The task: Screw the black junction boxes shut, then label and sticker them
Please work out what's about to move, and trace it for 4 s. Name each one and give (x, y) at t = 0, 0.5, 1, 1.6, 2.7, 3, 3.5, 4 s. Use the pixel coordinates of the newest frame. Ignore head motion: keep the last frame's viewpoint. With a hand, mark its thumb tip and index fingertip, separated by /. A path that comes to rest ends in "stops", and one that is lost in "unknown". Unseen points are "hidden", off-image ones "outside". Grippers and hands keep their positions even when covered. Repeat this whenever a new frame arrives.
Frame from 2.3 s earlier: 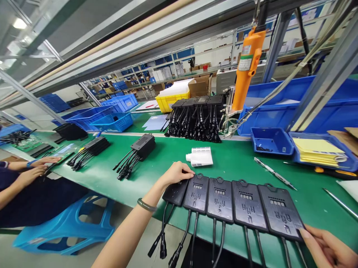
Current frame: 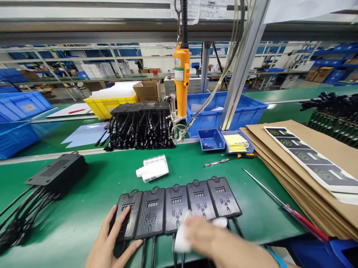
white wiping cloth: (185, 237) (190, 251) (179, 253) (207, 176) (169, 210) (159, 212) (161, 186) (114, 243)
left hand: (134, 234)/(129, 208) (135, 233)/(129, 208) (134, 233)/(129, 208) (135, 232)/(129, 207) (135, 234)/(127, 210) (135, 236)/(127, 210) (136, 240)/(110, 212) (132, 243)/(83, 222)
right hand: (204, 243)/(187, 231) (194, 258)/(172, 253) (204, 240)/(182, 243) (208, 186)/(201, 181) (180, 203)/(171, 206) (175, 197)/(166, 200) (177, 183)/(165, 181) (141, 223)/(114, 224)

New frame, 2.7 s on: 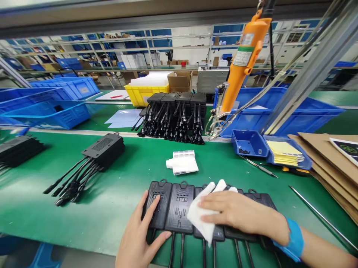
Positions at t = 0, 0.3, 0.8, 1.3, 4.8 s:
white wiping cloth: (204, 211) (194, 211) (200, 184) (151, 226) hidden
left hand: (163, 222)/(158, 197) (162, 224)/(158, 197) (164, 228)/(144, 196) (160, 229)/(122, 198) (195, 242)/(201, 214)
right hand: (214, 206)/(202, 206) (209, 199)/(197, 198) (213, 185)/(198, 178) (170, 214)/(146, 207) unknown

